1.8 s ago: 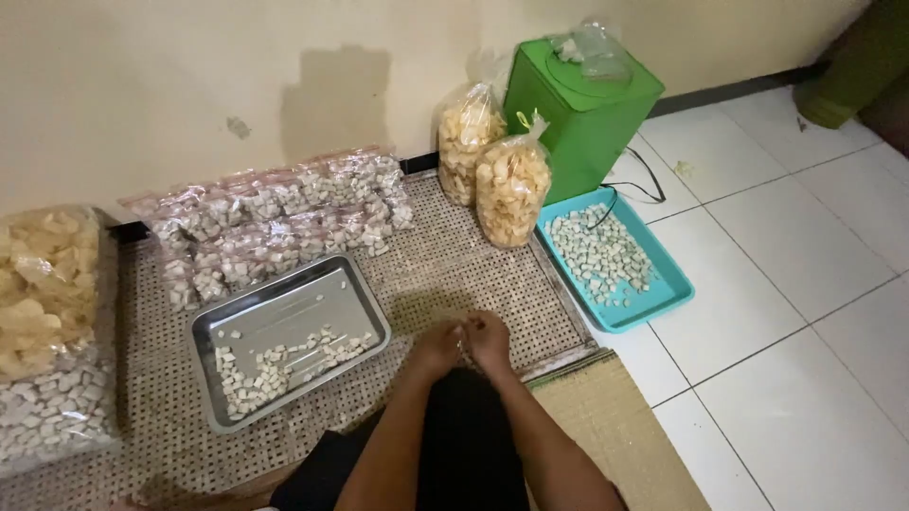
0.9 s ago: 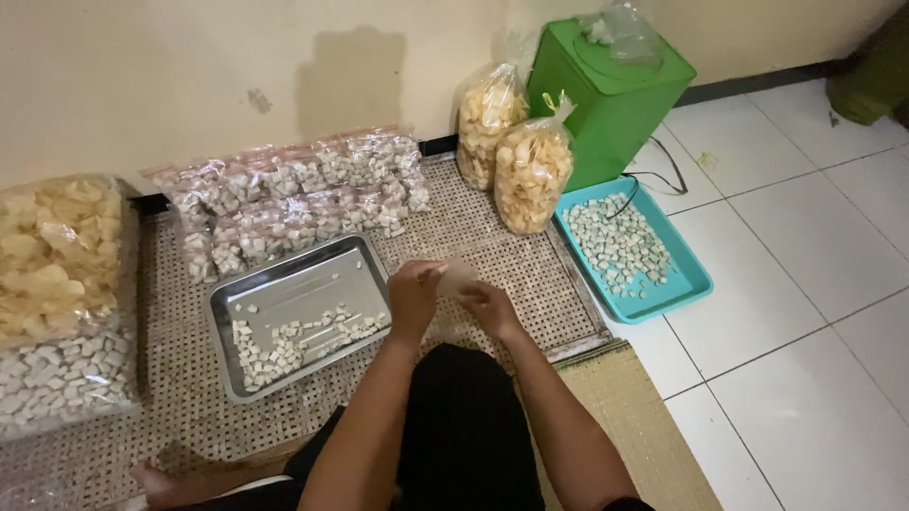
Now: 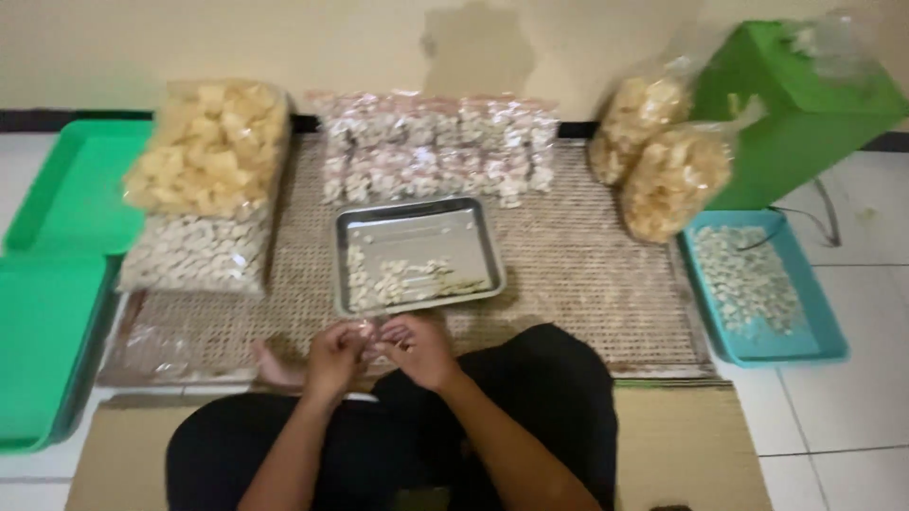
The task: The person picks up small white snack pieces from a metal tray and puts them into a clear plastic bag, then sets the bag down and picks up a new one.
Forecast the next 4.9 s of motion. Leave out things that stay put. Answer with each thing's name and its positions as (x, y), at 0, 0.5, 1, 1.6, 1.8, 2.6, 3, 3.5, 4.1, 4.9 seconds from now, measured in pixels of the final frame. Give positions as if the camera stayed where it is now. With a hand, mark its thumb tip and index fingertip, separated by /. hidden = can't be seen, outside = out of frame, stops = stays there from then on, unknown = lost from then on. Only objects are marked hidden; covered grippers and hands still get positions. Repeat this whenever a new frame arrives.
small clear zip bag: (369, 342) (372, 348) (378, 344) (380, 347) (385, 346) (385, 342) (384, 346) (384, 339) (373, 374) (366, 375)
left hand: (365, 327)/(366, 322) (385, 344)/(382, 341) (376, 341)/(370, 333) (386, 337)/(382, 334) (383, 334)/(380, 333) (379, 338)/(371, 329) (381, 346)/(371, 326) (382, 352)/(372, 328) (373, 364)/(357, 340) (366, 369)/(365, 324)
right hand: (378, 347)/(382, 329) (379, 354)/(379, 341) (388, 346)/(390, 339) (387, 346)/(390, 326) (395, 341)/(400, 330) (386, 347)/(380, 332) (390, 346)/(406, 344) (404, 341)/(402, 347) (380, 389)/(392, 387) (373, 407)/(375, 398)

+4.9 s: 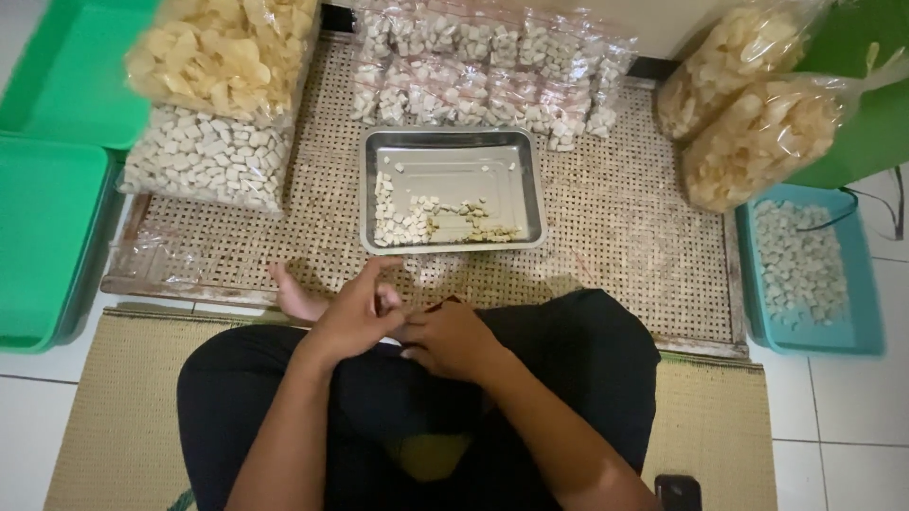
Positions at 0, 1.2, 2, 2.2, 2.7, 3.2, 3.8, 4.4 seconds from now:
small clear zip bag: (399, 321) (342, 203) (364, 202) (377, 208) (399, 204) (403, 218) (398, 210) (395, 207)
handful of white snack pieces: (406, 226) (406, 226) (424, 223) (447, 216) (412, 195) hidden hidden hidden
left hand: (402, 315)/(402, 265) (319, 165)/(358, 173) (364, 179)/(380, 188) (375, 185)/(397, 192) (387, 180)/(417, 201) (402, 208)/(423, 209) (383, 192)/(418, 194) (407, 235)/(421, 208)
right hand: (404, 355)/(406, 346) (393, 198)/(393, 162) (426, 214)/(416, 204) (450, 213)/(448, 202) (407, 194)/(398, 181) (407, 206)/(396, 204) (395, 196)/(395, 192) (401, 209)/(389, 186)

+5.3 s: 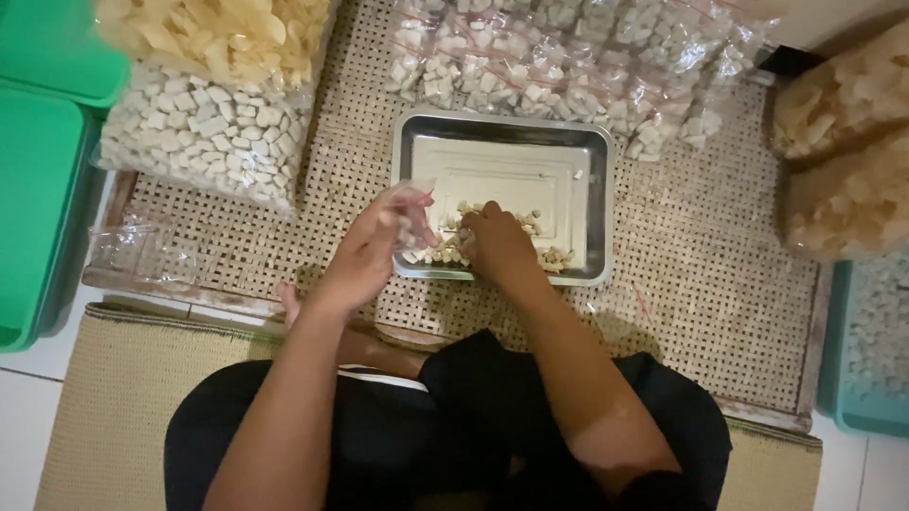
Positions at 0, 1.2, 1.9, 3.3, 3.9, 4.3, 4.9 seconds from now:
small clear zip bag: (412, 227) (455, 254) (448, 259) (407, 222) (410, 226) (422, 233) (433, 239)
handful of white snack pieces: (418, 248) (450, 259) (443, 265) (409, 235) (408, 235) (416, 242) (426, 248)
left hand: (382, 201)/(434, 206) (439, 227)/(464, 247) (433, 225)/(465, 240) (413, 207)/(423, 187) (365, 186)/(432, 204) (386, 194)/(440, 223) (413, 202)/(453, 234)
right hand: (470, 251)/(465, 229) (489, 235)/(481, 215) (458, 242)/(461, 236) (472, 222)/(483, 174) (450, 242)/(448, 234) (472, 230)/(468, 223) (481, 196)/(473, 181)

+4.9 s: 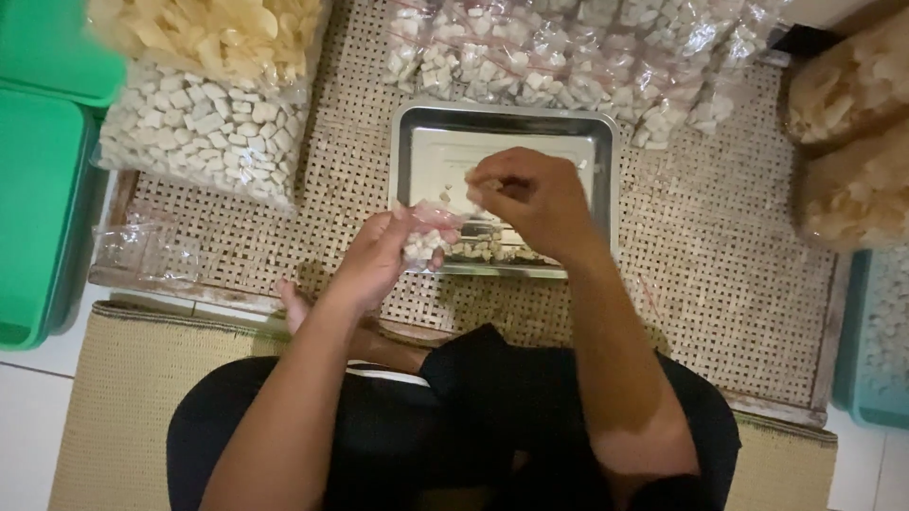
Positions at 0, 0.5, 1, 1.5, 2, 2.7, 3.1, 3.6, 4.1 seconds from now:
small clear zip bag: (429, 236) (446, 248) (444, 242) (429, 237) (432, 242) (425, 245) (435, 239) (405, 219) (390, 213)
handful of white snack pieces: (422, 246) (440, 258) (438, 255) (427, 246) (428, 250) (425, 253) (433, 242) (401, 225) (395, 222)
left hand: (407, 199)/(450, 230) (440, 228)/(465, 249) (430, 212)/(465, 238) (397, 201)/(451, 227) (405, 204)/(450, 226) (387, 202)/(449, 229) (451, 251)/(459, 232) (416, 218)/(427, 196) (378, 185)/(412, 192)
right hand: (478, 191)/(469, 176) (467, 245)/(460, 236) (459, 201)/(454, 187) (437, 226)/(438, 206) (439, 233)/(455, 211) (437, 248)/(435, 241) (452, 229)/(461, 228) (514, 187)/(519, 175) (453, 248)/(450, 224)

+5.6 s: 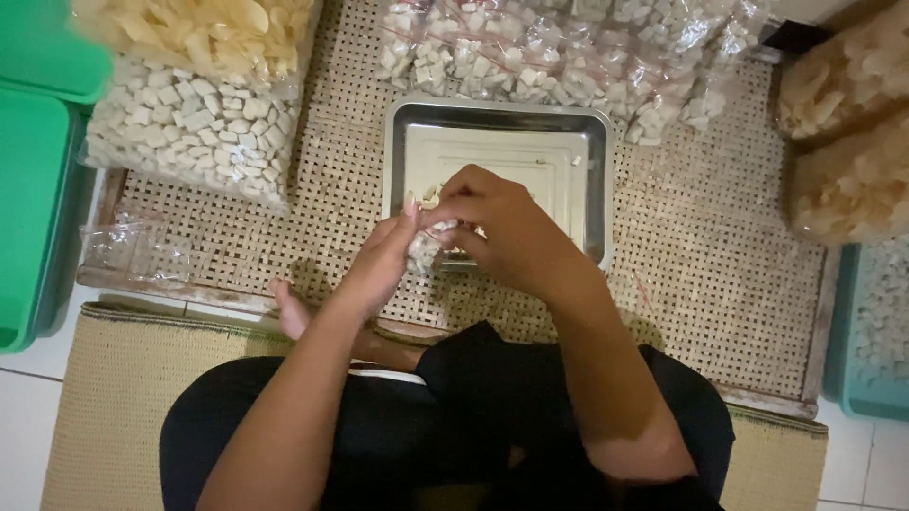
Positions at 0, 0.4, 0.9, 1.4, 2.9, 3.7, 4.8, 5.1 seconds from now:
small clear zip bag: (428, 241) (425, 239) (425, 241) (416, 237) stops
handful of white snack pieces: (425, 250) (423, 248) (424, 251) (414, 243) stops
left hand: (400, 199)/(444, 228) (404, 194)/(450, 231) (413, 205)/(451, 253) (375, 197)/(434, 229) (374, 184)/(425, 200) (384, 191)/(422, 185) (390, 190)/(424, 195) (388, 187)/(417, 186)
right hand: (438, 233)/(431, 226) (436, 231)/(432, 218) (433, 230)/(433, 218) (420, 244)/(414, 227) (508, 235)/(508, 226) (420, 224)/(422, 225) (438, 211)/(434, 197) (424, 224)/(428, 235)

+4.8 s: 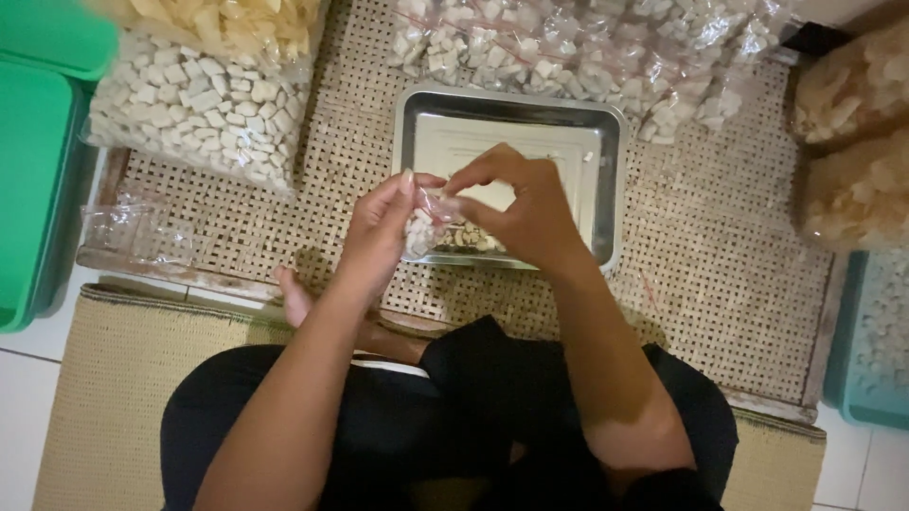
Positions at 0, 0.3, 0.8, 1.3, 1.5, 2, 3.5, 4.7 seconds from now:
small clear zip bag: (426, 223) (421, 225) (412, 214) (418, 217) (425, 219) (429, 221) (407, 210) (414, 216)
handful of white snack pieces: (420, 233) (417, 234) (409, 224) (415, 226) (422, 228) (429, 226) (407, 221) (406, 213)
left hand: (402, 180)/(436, 186) (400, 177)/(428, 176) (383, 171)/(413, 173) (393, 177)/(421, 177) (404, 184)/(432, 187) (422, 195)/(442, 192) (360, 165)/(423, 188) (446, 215)/(446, 201)
right hand: (451, 203)/(448, 188) (437, 215)/(440, 227) (458, 222)/(456, 218) (460, 178)/(467, 162) (435, 196)/(439, 182) (434, 193)/(425, 187) (456, 216)/(459, 222) (462, 167)/(447, 176)

